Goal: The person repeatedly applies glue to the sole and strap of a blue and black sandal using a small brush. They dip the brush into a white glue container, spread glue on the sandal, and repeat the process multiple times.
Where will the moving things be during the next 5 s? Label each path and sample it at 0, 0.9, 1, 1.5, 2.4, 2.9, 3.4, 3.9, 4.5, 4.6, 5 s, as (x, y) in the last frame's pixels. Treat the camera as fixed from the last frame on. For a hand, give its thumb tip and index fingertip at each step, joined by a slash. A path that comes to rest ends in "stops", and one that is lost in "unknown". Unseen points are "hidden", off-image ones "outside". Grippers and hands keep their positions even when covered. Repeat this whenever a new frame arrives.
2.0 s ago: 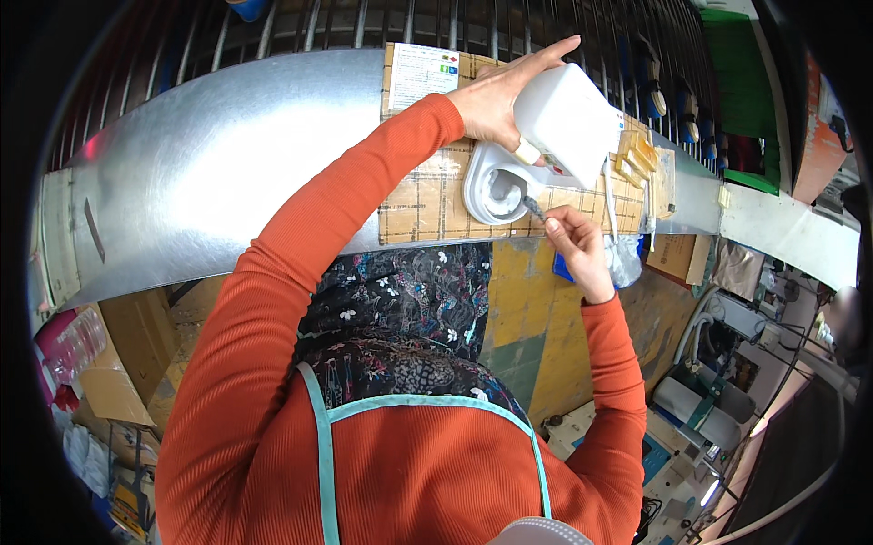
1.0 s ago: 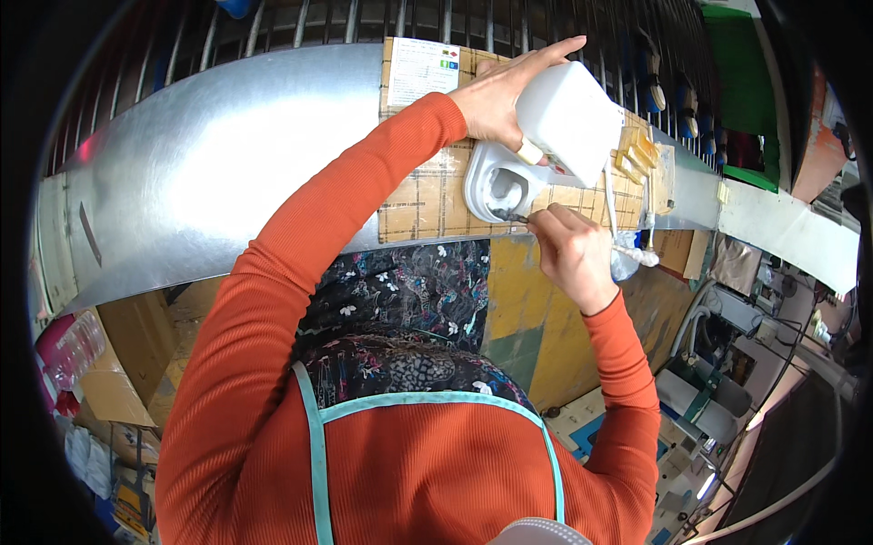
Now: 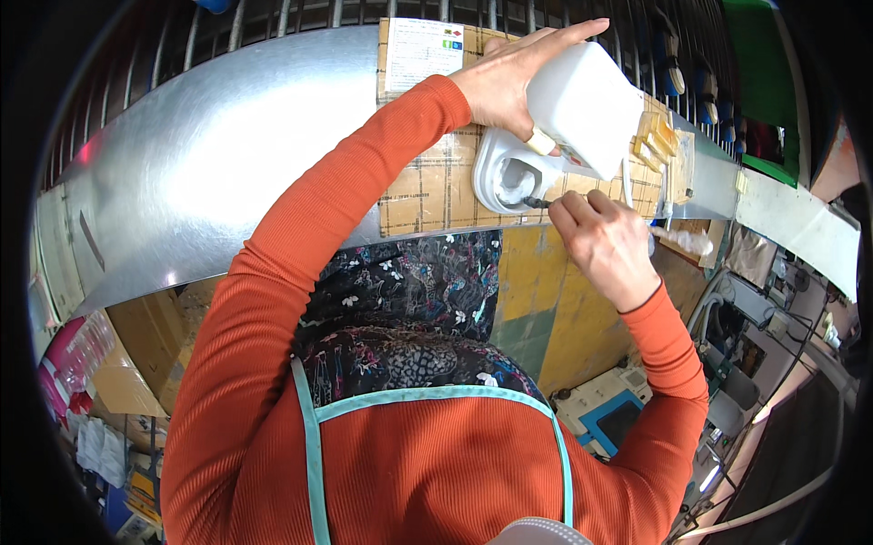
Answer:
metal scraper with wrapped end: (607, 222) (564, 222) (579, 210) (603, 207) (607, 204) (612, 191) (617, 190) (617, 181) (610, 209) (602, 213) (597, 210)
left hand: (549, 146)/(606, 32) (538, 138)/(592, 9) unknown
right hand: (571, 225)/(571, 222) (548, 210)/(553, 208) (567, 207)/(562, 196) (578, 212)/(567, 201) (547, 200)/(550, 199) (541, 194)/(555, 197) (545, 195)/(556, 196) (548, 192)/(561, 194) (541, 189)/(567, 197) (540, 190)/(566, 198) (540, 197)/(567, 203)

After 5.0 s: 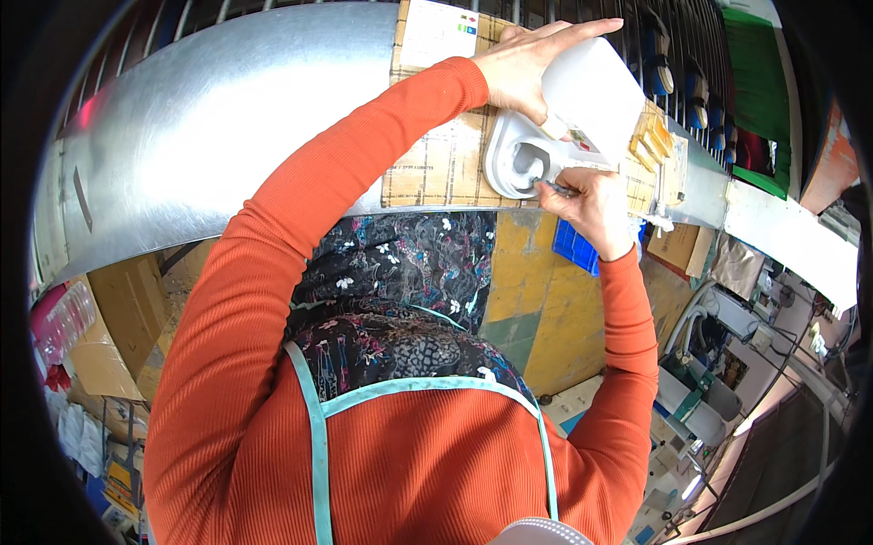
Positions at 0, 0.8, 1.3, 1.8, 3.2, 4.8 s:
metal scraper with wrapped end: (595, 203) (602, 218) (576, 202) (565, 202) (532, 232) (586, 253)
left hand: (560, 133)/(617, 32) (561, 132)/(622, 35) (562, 134)/(627, 37) (555, 133)/(618, 21) (546, 160)/(605, 47) (549, 163)/(608, 53)
right hand: (539, 188)/(565, 196) (530, 184)/(569, 199) (536, 184)/(565, 209) (555, 193)/(561, 195) (525, 223)/(518, 229) (549, 240)/(552, 231)

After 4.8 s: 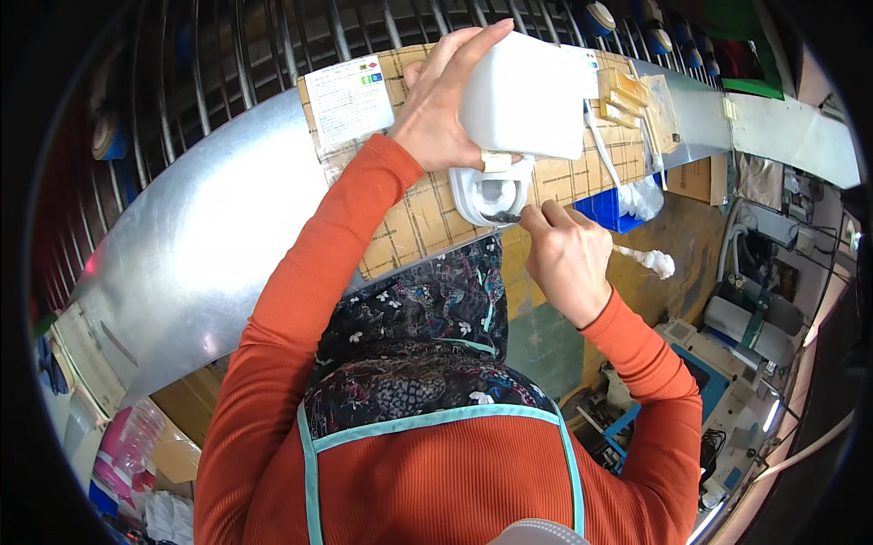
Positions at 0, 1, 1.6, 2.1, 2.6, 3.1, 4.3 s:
white glue container: (518, 117) (505, 103) (506, 105) (504, 117) (503, 113) (492, 95) (491, 109)
metal scraper with wrapped end: (576, 238) (514, 221) (553, 203) (557, 248) (518, 267) (506, 241) (542, 186)
left hand: (509, 162)/(512, 32) (492, 138)/(472, 1) (490, 141)/(477, 4) (490, 167)/(456, 22) (494, 160)/(452, 20) (490, 129)/(438, 7) (475, 147)/(461, 8)
right hand: (536, 236)/(535, 228) (507, 211)/(507, 212) (518, 203)/(517, 208) (518, 230)/(525, 234) (487, 241)/(492, 235) (485, 193)/(492, 196) (510, 187)/(494, 175)

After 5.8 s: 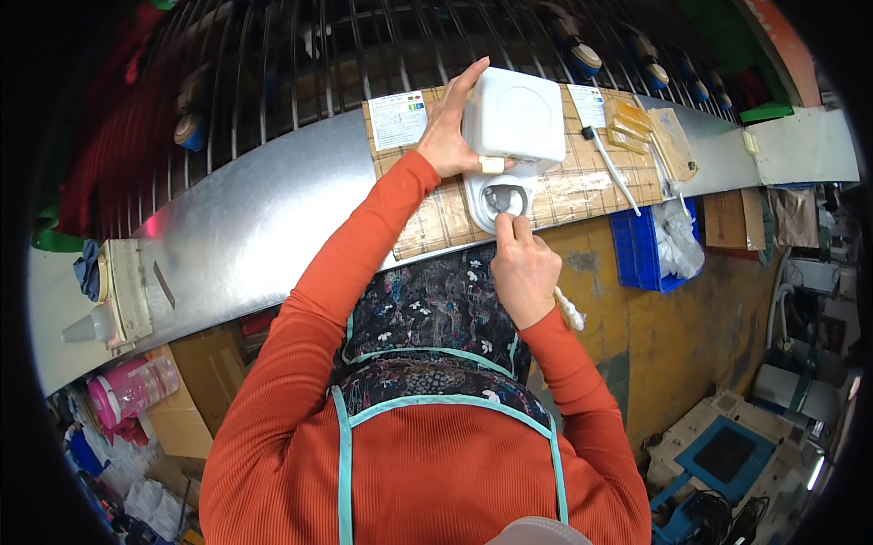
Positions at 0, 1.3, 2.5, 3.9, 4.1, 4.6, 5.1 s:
metal scraper with wrapped end: (539, 266) (568, 221) (550, 253) (692, 151) (688, 152) (695, 155) (695, 155)
white brush with black bristles: (611, 169) (611, 169) (611, 169) (611, 169) (611, 169) (649, 163) (532, 99)
left hand: (510, 171)/(485, 60) (506, 168)/(480, 56) (507, 174)/(470, 53) (421, 118)/(396, 69) (421, 121)/(400, 75) (418, 104)/(412, 67) (419, 90)/(422, 63)
right hand: (509, 238)/(507, 229) (529, 205)/(528, 199) (513, 231)/(510, 220) (678, 138)/(677, 132) (676, 134)/(680, 128) (634, 174)/(626, 178) (489, 140)/(544, 138)

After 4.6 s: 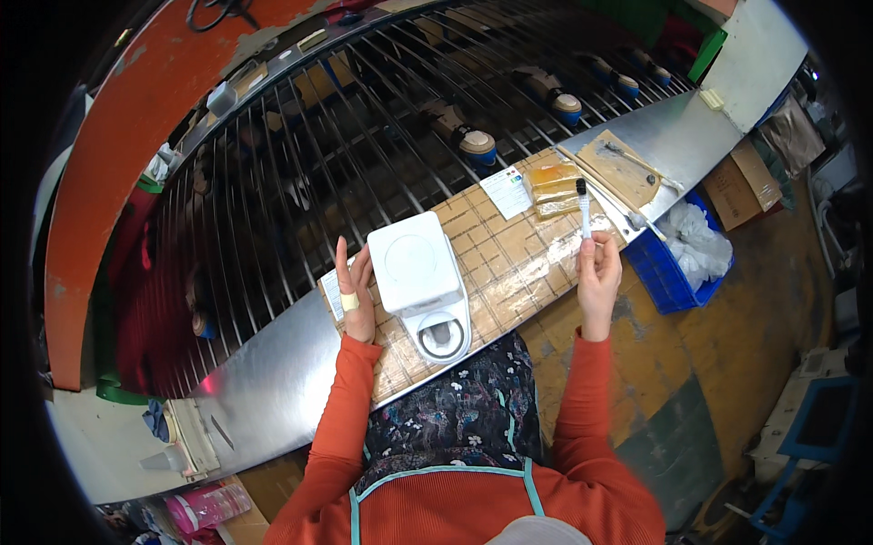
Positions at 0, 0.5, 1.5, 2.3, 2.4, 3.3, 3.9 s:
white glue container: (420, 279) (423, 270) (526, 261) (464, 246) stops
white brush with black bristles: (585, 218) (427, 232) (575, 242) (554, 145) (518, 113) (533, 118) (468, 436)
stack of yellow rubber blocks: (555, 189) (555, 189) (458, 210) (413, 211) stops
black-strapped sandal on blue last: (465, 135) (465, 135) (465, 135) (465, 135) (465, 135) (396, 161) (388, 403)
left hand: (342, 280)/(340, 237) (342, 264)/(348, 227) (450, 210)/(430, 159) (405, 244)/(380, 209) (407, 246)/(383, 211) (294, 215)/(325, 179) (349, 366)/(305, 326)
right hand: (575, 237)/(571, 244) (408, 285)/(452, 264) (510, 286)/(560, 271) (514, 184)/(539, 153) (500, 146)/(521, 139) (474, 217)/(526, 164) (445, 440)/(471, 429)

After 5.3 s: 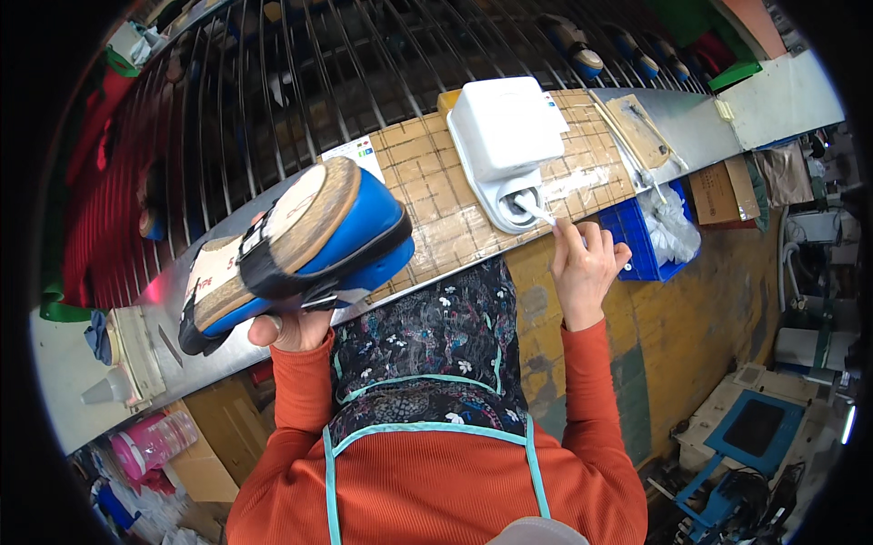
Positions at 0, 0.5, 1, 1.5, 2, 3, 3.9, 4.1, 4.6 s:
white brush with black bristles: (548, 218) (549, 213) (553, 217) (556, 221) (445, 233) (461, 165) (468, 192) (471, 202) (476, 217)
black-strapped sandal on blue last: (300, 252) (309, 260) (301, 254) (379, 268) (381, 241) (378, 252) (382, 262) (386, 263) hidden
left hand: (252, 337)/(262, 212) (303, 319)/(291, 212) (330, 299)/(280, 197) (395, 250)/(360, 192) (371, 215)/(353, 187) (377, 235)/(371, 213) (388, 238)/(382, 210) (390, 239)/(384, 210) unknown
right hand: (559, 228)/(560, 221) (559, 221)/(560, 214) (567, 219)/(568, 224) (566, 229)/(568, 227) (457, 251)/(454, 227) (481, 185)/(478, 158) (487, 201)/(474, 181) (494, 207)/(477, 188) (496, 218)/(487, 198)

